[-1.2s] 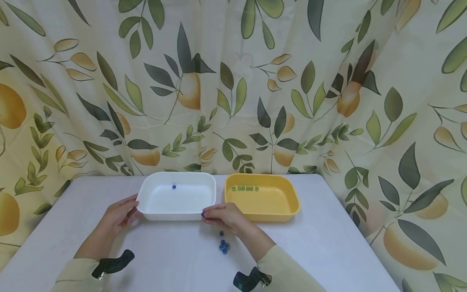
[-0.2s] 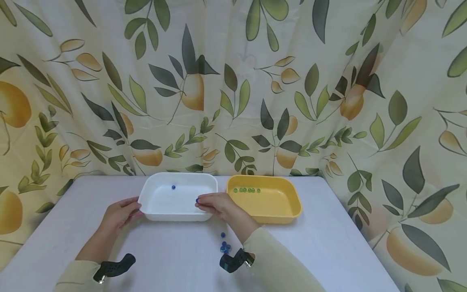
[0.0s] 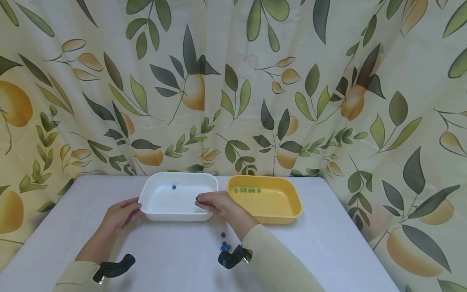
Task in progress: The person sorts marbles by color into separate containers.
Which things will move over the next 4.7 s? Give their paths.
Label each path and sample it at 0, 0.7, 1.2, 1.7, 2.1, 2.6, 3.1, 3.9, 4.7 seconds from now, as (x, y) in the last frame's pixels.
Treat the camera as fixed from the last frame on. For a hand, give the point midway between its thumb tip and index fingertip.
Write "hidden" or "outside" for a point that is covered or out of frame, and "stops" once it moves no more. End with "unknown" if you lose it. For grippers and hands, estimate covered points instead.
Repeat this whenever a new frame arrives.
blue marble: (197, 199) (196, 194) (155, 208) stops
right hand: (206, 196) (205, 191) (206, 190) (213, 199) (227, 215) (233, 226) (232, 230) (231, 232) (231, 234)

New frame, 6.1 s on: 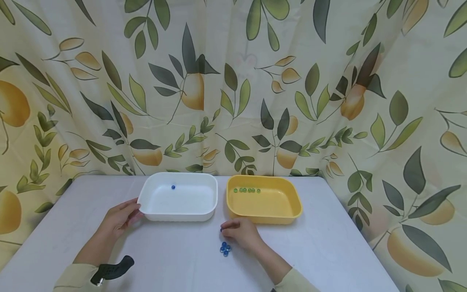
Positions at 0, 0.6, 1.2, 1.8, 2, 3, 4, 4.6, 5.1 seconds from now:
blue marble: (222, 230) (212, 222) (203, 207) (199, 201) (199, 198) (169, 189) stops
right hand: (230, 230) (220, 220) (210, 205) (206, 199) (206, 197) (210, 197) (240, 229) (241, 237) (238, 242)

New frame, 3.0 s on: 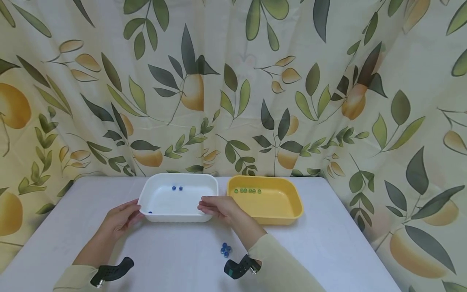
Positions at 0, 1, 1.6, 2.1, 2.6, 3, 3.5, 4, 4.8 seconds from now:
right hand: (211, 198) (240, 230) (241, 238) (239, 243) (236, 246) (235, 247) (236, 247) (237, 245) (238, 242)

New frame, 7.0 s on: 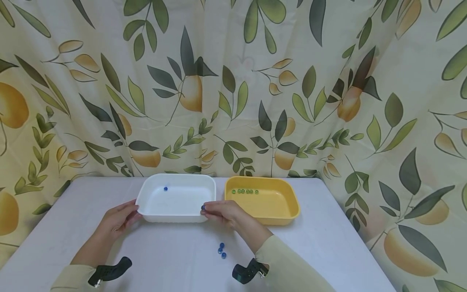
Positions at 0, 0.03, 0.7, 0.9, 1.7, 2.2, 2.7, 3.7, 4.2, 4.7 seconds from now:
light blue marble: (204, 208) (203, 208) (201, 200) (202, 199) (166, 188) stops
right hand: (213, 205) (212, 205) (210, 198) (210, 196) (212, 192) (215, 193) (221, 200) (231, 220) (232, 231) (231, 238)

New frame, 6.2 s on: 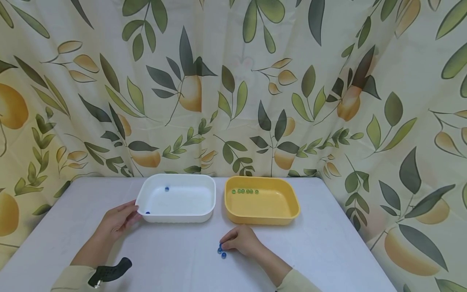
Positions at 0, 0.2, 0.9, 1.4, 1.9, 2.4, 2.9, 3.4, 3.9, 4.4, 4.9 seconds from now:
blue marble: (221, 246) (221, 245) (221, 240) (220, 238) (213, 231) (205, 217) (202, 208) (201, 201) (200, 196) (198, 193) (169, 190)
right hand: (229, 245) (229, 245) (230, 240) (228, 236) (221, 229) (214, 216) (211, 207) (210, 200) (209, 195) stops

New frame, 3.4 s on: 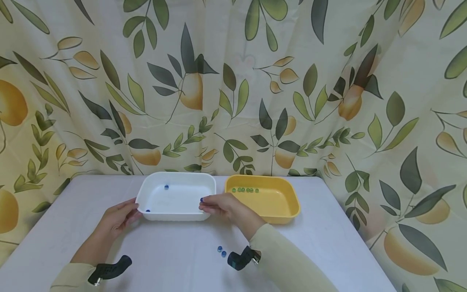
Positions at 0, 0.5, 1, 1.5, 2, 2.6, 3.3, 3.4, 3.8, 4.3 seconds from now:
blue marble: (201, 200) (200, 194) (199, 191) (172, 188) stops
right hand: (210, 199) (209, 194) (208, 191) (210, 192) (221, 204) (234, 231) (233, 248) (233, 249) (231, 253) (228, 256)

